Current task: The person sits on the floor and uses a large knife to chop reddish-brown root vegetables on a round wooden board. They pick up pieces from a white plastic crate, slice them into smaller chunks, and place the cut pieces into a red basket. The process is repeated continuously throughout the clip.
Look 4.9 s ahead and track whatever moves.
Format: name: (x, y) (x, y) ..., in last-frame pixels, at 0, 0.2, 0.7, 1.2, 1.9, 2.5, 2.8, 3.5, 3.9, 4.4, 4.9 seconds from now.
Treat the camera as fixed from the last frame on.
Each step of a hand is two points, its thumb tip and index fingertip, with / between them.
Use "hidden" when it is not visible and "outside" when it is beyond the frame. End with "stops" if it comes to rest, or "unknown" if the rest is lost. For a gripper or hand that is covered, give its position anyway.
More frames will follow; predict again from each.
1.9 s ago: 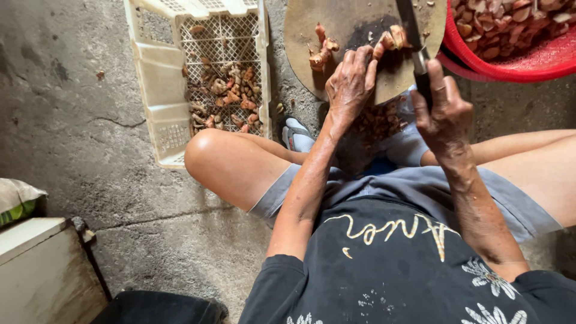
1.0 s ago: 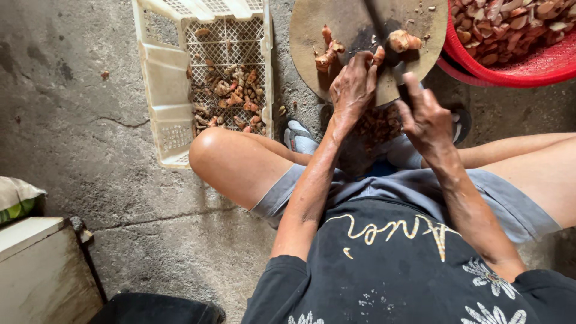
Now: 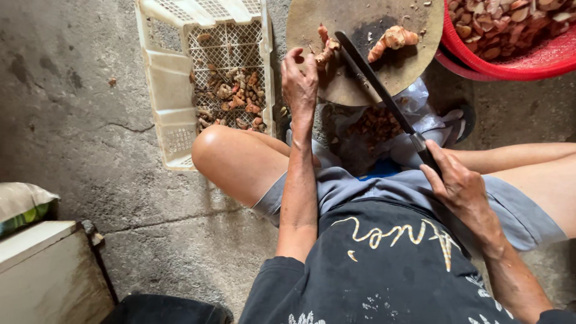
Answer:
large black-handled knife: (396, 112) (421, 93) (410, 51) (381, 49) (380, 51) (375, 53) (391, 46) (369, 60) (381, 50) (382, 46) (368, 63)
thick knobby reddish root: (392, 40) (411, 22) hidden hidden hidden hidden hidden hidden hidden hidden hidden
branched reddish root with thin tip: (326, 48) (326, 46) (360, 56) (364, 58) (367, 52) (364, 57) (366, 55) (367, 53) (366, 54) (366, 53) (377, 46)
left hand: (310, 55)/(302, 50) (329, 62)/(314, 51) (352, 70)/(343, 54) (351, 69)/(342, 55) (357, 68)/(348, 54) (359, 69)/(354, 55) (358, 73)/(354, 60) (360, 71)/(355, 61) (360, 72)/(353, 59) (356, 70)/(346, 56) (359, 69)/(348, 57)
right hand: (424, 169)/(432, 140) (437, 151)/(449, 123) (420, 109)/(439, 77) (400, 101)/(408, 69) (396, 101)/(404, 71) (394, 98)/(399, 68) (400, 100)/(415, 68) (387, 103)/(392, 73) (394, 98)/(405, 67) (394, 100)/(404, 68) (386, 109)/(393, 79)

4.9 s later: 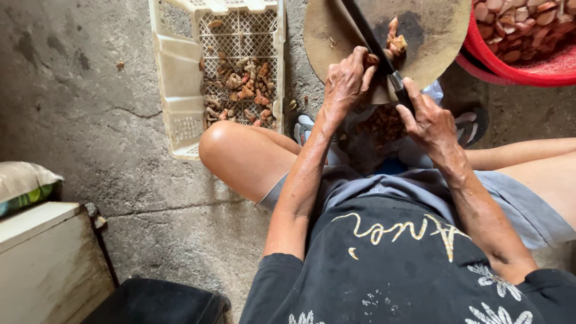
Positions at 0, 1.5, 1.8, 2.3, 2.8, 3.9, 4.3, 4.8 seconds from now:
large black-handled knife: (383, 60) (385, 58) (386, 61) (389, 57) (393, 58) (406, 70) (470, 58) (401, 50)
branched reddish root with thin tip: (394, 43) (405, 31) (405, 31) (405, 31) (405, 31) (406, 34) hidden hidden
left hand: (373, 67)/(363, 53) (379, 62)/(371, 48) (378, 62)/(372, 47) (362, 67)/(358, 53) (355, 58)/(355, 49) (381, 135)/(372, 136) (370, 127)/(363, 121) (185, 115)/(178, 100)
right hand: (399, 109)/(408, 78) (400, 107)/(410, 76) (401, 109)/(411, 77) (404, 107)/(414, 75) (403, 110)/(417, 77) (421, 122)/(433, 89) (466, 113)/(489, 85) (420, 101)/(433, 74)

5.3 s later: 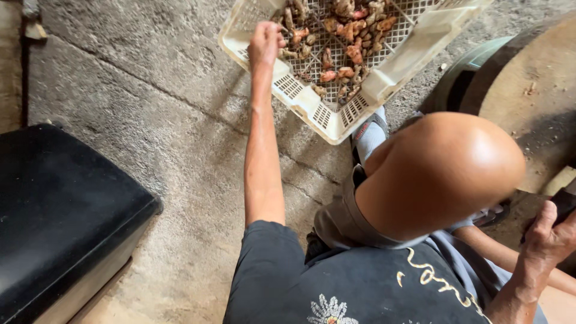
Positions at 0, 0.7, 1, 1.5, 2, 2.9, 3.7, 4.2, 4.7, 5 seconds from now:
large black-handled knife: (567, 198) (566, 190) (567, 189) (565, 193) (561, 183) (566, 137) outside (570, 142) (552, 140) outside
short reddish-brown root: hidden hidden hidden hidden (345, 47) (511, 100) (529, 114) (523, 118) (529, 120) (532, 118)
stout forked reddish-brown root: hidden hidden hidden hidden (365, 30) (522, 78) (521, 85) stops
left hand: (274, 28)/(281, 31) (341, 58)/(358, 45) (350, 47)/(349, 36) (337, 75)/(340, 65) (356, 30)/(357, 35) (508, 74)/(520, 65) (514, 112)/(514, 110) (514, 114)/(510, 111) (518, 119)/(516, 117) (516, 118)/(513, 115)
right hand: (550, 213)/(558, 205) (552, 203)/(542, 211) (555, 200)/(544, 208) (556, 205)/(540, 212) (547, 197)/(529, 201) (518, 177)/(567, 168) (524, 189)/outside (516, 185)/(565, 175) (506, 186)/(549, 172) (521, 194)/(568, 186)

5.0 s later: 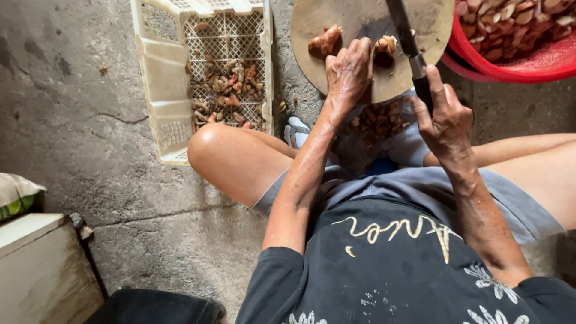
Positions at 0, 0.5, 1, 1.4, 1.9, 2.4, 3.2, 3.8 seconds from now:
large black-handled knife: (409, 43) (401, 49) (381, 57) (458, 46) (392, 68) (412, 49) (402, 50) (380, 58)
stout forked reddish-brown root: (325, 40) (325, 40) (325, 40) (325, 40) (328, 43) (376, 62) (373, 60) (369, 59)
left hand: (369, 55)/(365, 55) (369, 56)/(365, 56) (370, 60)/(366, 56) (373, 93)/(376, 92) (309, 54)/(309, 36) (363, 76)/(358, 71) (359, 70)/(354, 60) (358, 66)/(351, 60)
right hand: (412, 103)/(430, 72) (407, 106)/(420, 73) (397, 108)/(407, 78) (456, 101)/(480, 75) (408, 118)/(422, 87) (414, 106)/(431, 74) (406, 104)/(420, 72) (394, 106)/(402, 75)

